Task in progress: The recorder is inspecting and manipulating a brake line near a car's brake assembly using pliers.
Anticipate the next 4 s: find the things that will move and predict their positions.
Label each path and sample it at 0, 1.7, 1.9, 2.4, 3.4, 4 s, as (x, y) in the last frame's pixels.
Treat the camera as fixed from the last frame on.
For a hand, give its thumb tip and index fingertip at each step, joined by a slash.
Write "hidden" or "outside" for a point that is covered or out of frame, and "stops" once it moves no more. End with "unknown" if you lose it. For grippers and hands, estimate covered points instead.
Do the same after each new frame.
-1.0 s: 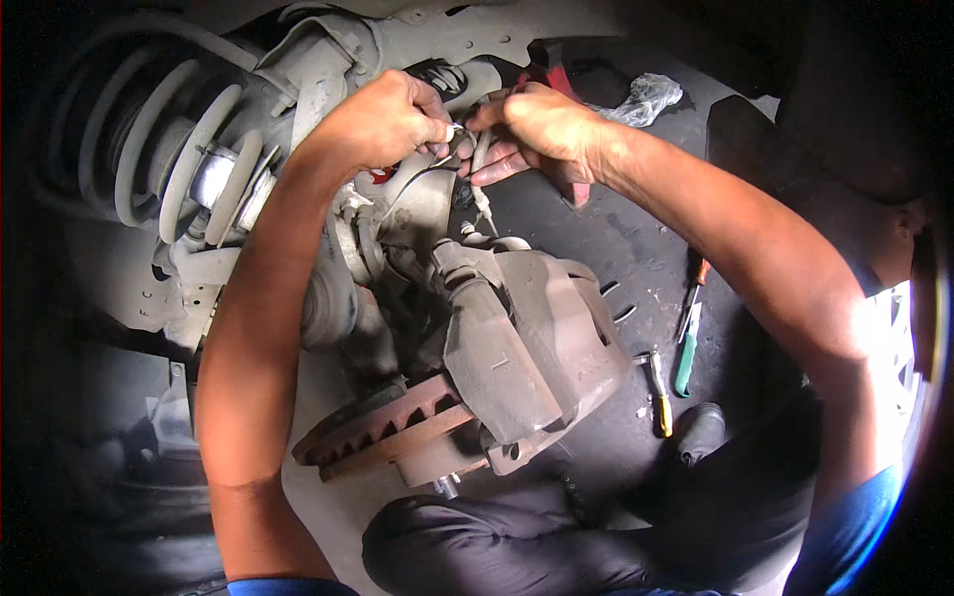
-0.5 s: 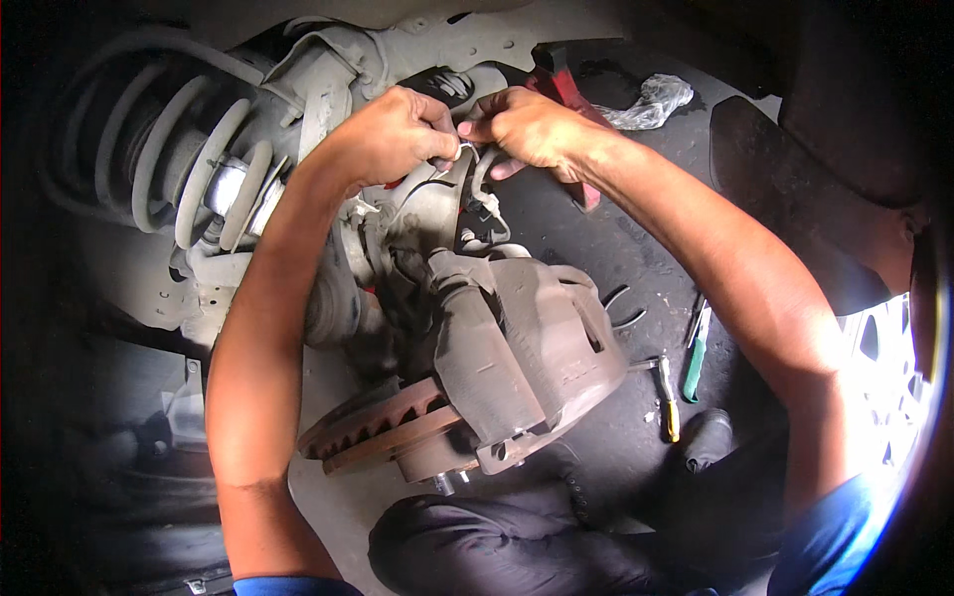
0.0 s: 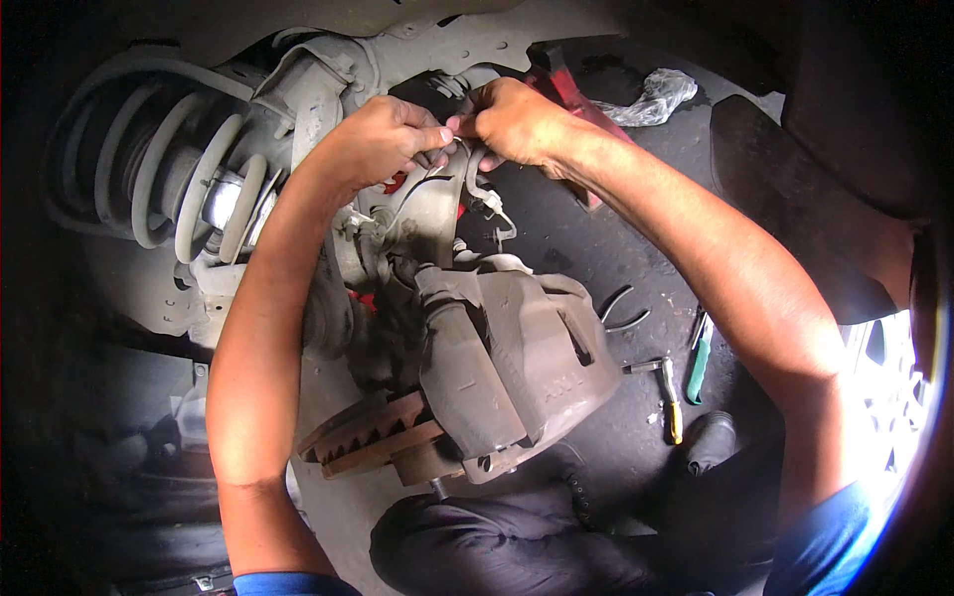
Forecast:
black-handled pliers: (620, 313) (620, 313) (619, 300) (606, 284) (486, 159) (490, 133)
grey brake line with bracket: (474, 179) (494, 181) (477, 187) (488, 171) (490, 167) (484, 175)
left hand: (456, 135)/(442, 154) (450, 133)/(443, 145) (461, 145)/(449, 158) (463, 137)/(458, 149) (458, 136)/(455, 144) (455, 139)/(458, 142)
right hand: (454, 124)/(461, 134) (576, 240)/(581, 229) (624, 325)/(609, 303) (618, 299)/(627, 287) (555, 173)/(550, 152) (542, 139)/(553, 140)

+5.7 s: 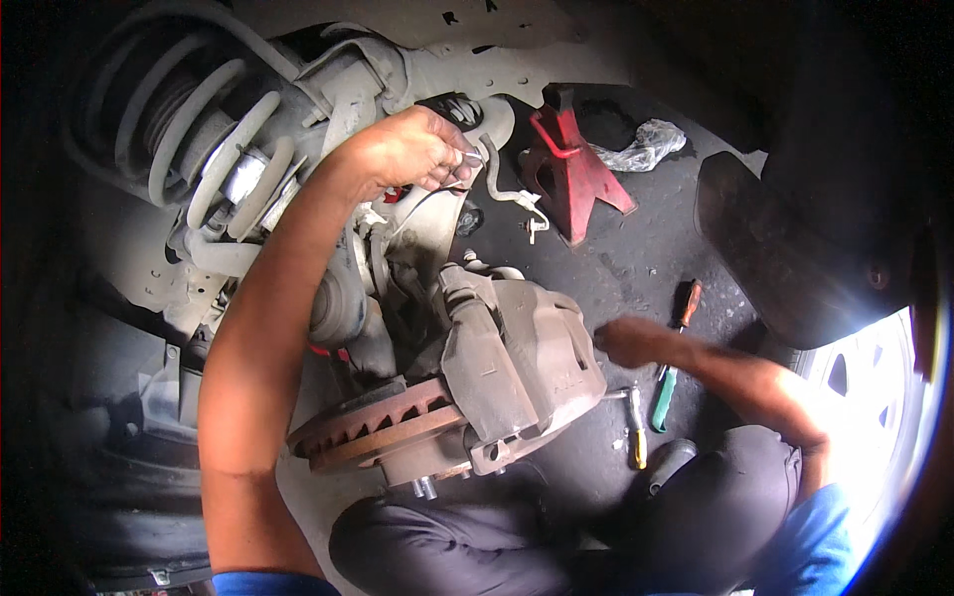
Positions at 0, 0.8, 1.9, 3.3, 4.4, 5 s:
grey brake line with bracket: (495, 188) (511, 182) (502, 158) (509, 179) (516, 197) (507, 241)
thin black sensor wire: (422, 197) (427, 191) (417, 205) (431, 201) (430, 196) (452, 225)
left hand: (468, 155)/(476, 160) (455, 163)/(453, 165) (455, 205)/(443, 195) (456, 194)/(455, 184) (455, 163)/(443, 170) (460, 191)/(445, 186)
right hand: (615, 355)/(610, 350) (486, 149)/(488, 159) (487, 168)/(485, 169) (487, 174)/(484, 173) (491, 176)/(490, 188) (492, 234)/(483, 230)

